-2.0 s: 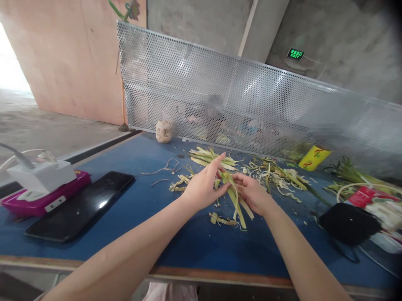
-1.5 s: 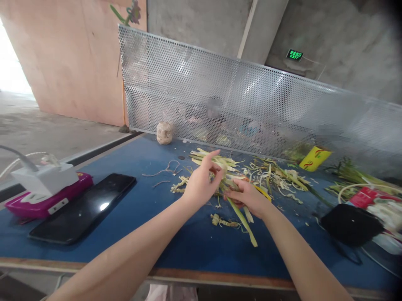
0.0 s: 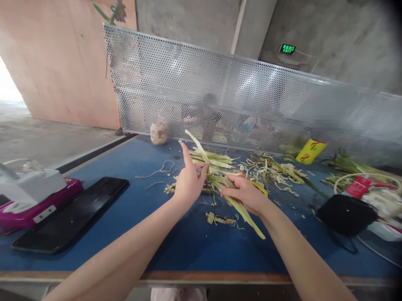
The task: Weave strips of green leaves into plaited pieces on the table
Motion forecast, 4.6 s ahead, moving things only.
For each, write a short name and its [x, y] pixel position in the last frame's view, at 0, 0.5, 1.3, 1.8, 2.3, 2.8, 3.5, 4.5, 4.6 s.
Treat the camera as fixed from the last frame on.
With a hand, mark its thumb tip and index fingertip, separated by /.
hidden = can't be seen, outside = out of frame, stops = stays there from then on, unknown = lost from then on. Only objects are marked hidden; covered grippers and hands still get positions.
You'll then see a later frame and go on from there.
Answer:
plaited green leaf strips: [217, 181] [215, 184] [215, 176] [213, 172] [216, 173] [220, 174] [215, 175] stops
left hand: [207, 169]/[182, 144] [218, 176]/[189, 147] [217, 177]/[203, 151] [213, 173]/[200, 150] [217, 179]/[204, 155] [223, 186]/[214, 159] [218, 175]/[210, 167] [210, 170]/[199, 159] [211, 171]/[200, 159]
right hand: [219, 191]/[223, 190] [222, 183]/[222, 184] [233, 173]/[234, 173] [220, 182]/[217, 177] [224, 183]/[219, 172] [228, 170]/[226, 177] [224, 174]/[227, 182] [216, 183]/[215, 185] [218, 177]/[218, 183]

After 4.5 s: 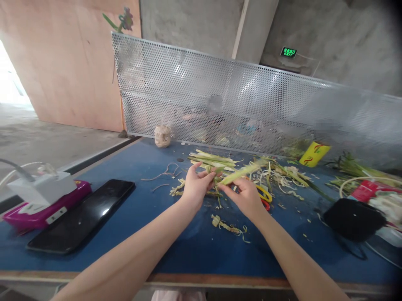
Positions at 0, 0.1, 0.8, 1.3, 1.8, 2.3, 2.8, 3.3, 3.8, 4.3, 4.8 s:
left hand: [215, 173]/[204, 162] [216, 173]/[205, 162] [222, 184]/[214, 166] [221, 188]/[215, 166] [229, 186]/[219, 164] [221, 187]/[207, 162] [224, 188]/[210, 160] [220, 187]/[208, 160] [228, 187]/[225, 171] [223, 178]/[220, 172] [223, 182]/[210, 164]
right hand: [221, 185]/[220, 188] [223, 180]/[223, 185] [230, 175]/[231, 179] [230, 178]/[233, 178] [233, 176]/[237, 175] [234, 185]/[231, 175] [237, 179]/[231, 176] [234, 188]/[230, 186] [242, 185]/[229, 180] [233, 186]/[227, 180] [230, 190]/[232, 195]

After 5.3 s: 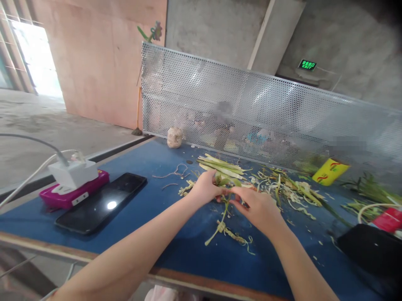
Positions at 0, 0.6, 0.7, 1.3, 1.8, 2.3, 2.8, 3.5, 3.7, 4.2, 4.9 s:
plaited green leaf strips: [225, 182] [226, 183] [225, 183] [230, 184] [231, 186] [230, 185] [229, 189] [238, 196] [241, 199] [241, 202] [235, 200]
left hand: [231, 193]/[226, 183] [238, 192]/[232, 188] [237, 191]/[232, 187] [234, 200]/[229, 175] [240, 195]/[226, 170] [233, 192]/[225, 175] [234, 198]/[216, 164] [242, 188]/[219, 163] [242, 193]/[223, 163] [241, 199]/[222, 167] [237, 194]/[221, 165]
right hand: [234, 200]/[230, 192] [236, 200]/[228, 197] [235, 200]/[228, 198] [237, 191]/[236, 193] [238, 186]/[241, 186] [244, 196]/[233, 192] [236, 197]/[230, 197] [242, 181]/[241, 192] [242, 181]/[238, 189] [264, 175]/[253, 171] [240, 193]/[243, 194]

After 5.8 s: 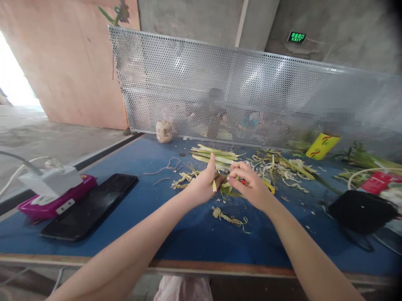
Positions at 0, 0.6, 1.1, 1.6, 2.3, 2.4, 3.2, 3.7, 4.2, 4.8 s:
plaited green leaf strips: [224, 186] [223, 188] [224, 185] [221, 183] [221, 186] [220, 186] [220, 181] [223, 179] [223, 178] [223, 171]
left hand: [223, 178]/[214, 153] [222, 180]/[216, 153] [222, 179]/[217, 152] [222, 179]/[217, 153] [221, 177]/[220, 151] [222, 178]/[221, 152] [223, 173]/[224, 151] [223, 176]/[228, 149] [223, 176]/[227, 151] [225, 176]/[223, 151]
right hand: [229, 179]/[231, 185] [225, 184]/[227, 188] [233, 177]/[232, 182] [226, 183]/[227, 187] [223, 187]/[221, 188] [223, 189]/[221, 190] [226, 183]/[224, 185] [231, 182]/[229, 183] [230, 187]/[230, 189] [228, 185]/[225, 186]

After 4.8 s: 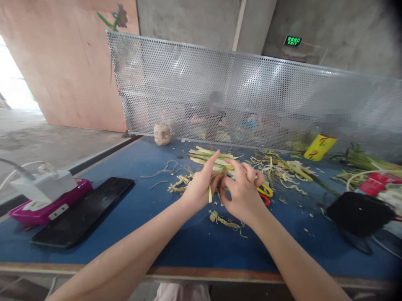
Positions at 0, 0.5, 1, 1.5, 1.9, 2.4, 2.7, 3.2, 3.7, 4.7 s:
plaited green leaf strips: [220, 174] [217, 171] [219, 173] [216, 177] [214, 168] [203, 163] [206, 163] [209, 166] [224, 174] [222, 172]
left hand: [221, 179]/[219, 153] [214, 167]/[207, 153] [214, 170]/[209, 155] [214, 171]/[209, 155] [207, 164]/[200, 154] [195, 158]/[187, 151] [197, 160]/[191, 152] [202, 160]/[196, 151] [226, 175]/[218, 154] [221, 174]/[218, 160]
right hand: [224, 188]/[222, 189] [225, 180]/[219, 168] [227, 175]/[226, 159] [220, 182]/[219, 168] [210, 187]/[212, 192] [220, 194]/[226, 205] [215, 192]/[214, 197] [216, 185]/[217, 200] [231, 168]/[232, 179] [230, 175]/[226, 171]

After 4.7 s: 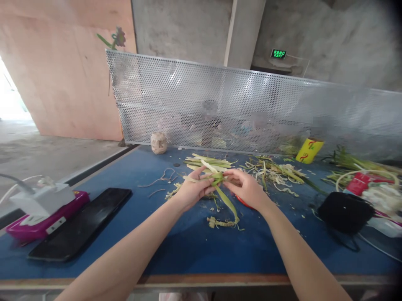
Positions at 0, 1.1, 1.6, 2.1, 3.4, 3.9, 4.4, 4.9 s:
plaited green leaf strips: [217, 179] [220, 184] [225, 186] [222, 184] [236, 172] [240, 172] [234, 181] [234, 168]
left hand: [216, 181]/[212, 167] [224, 187]/[208, 163] [226, 186]/[216, 165] [221, 181]/[207, 156] [208, 172]/[188, 149] [209, 165]/[194, 150] [274, 140]/[259, 138] [244, 153]/[229, 140]
right hand: [225, 182]/[221, 178] [230, 185]/[217, 190] [226, 175]/[220, 177] [217, 190]/[212, 184] [229, 172]/[230, 177] [233, 171]/[234, 178] [231, 176]/[232, 181] [230, 173]/[230, 179]

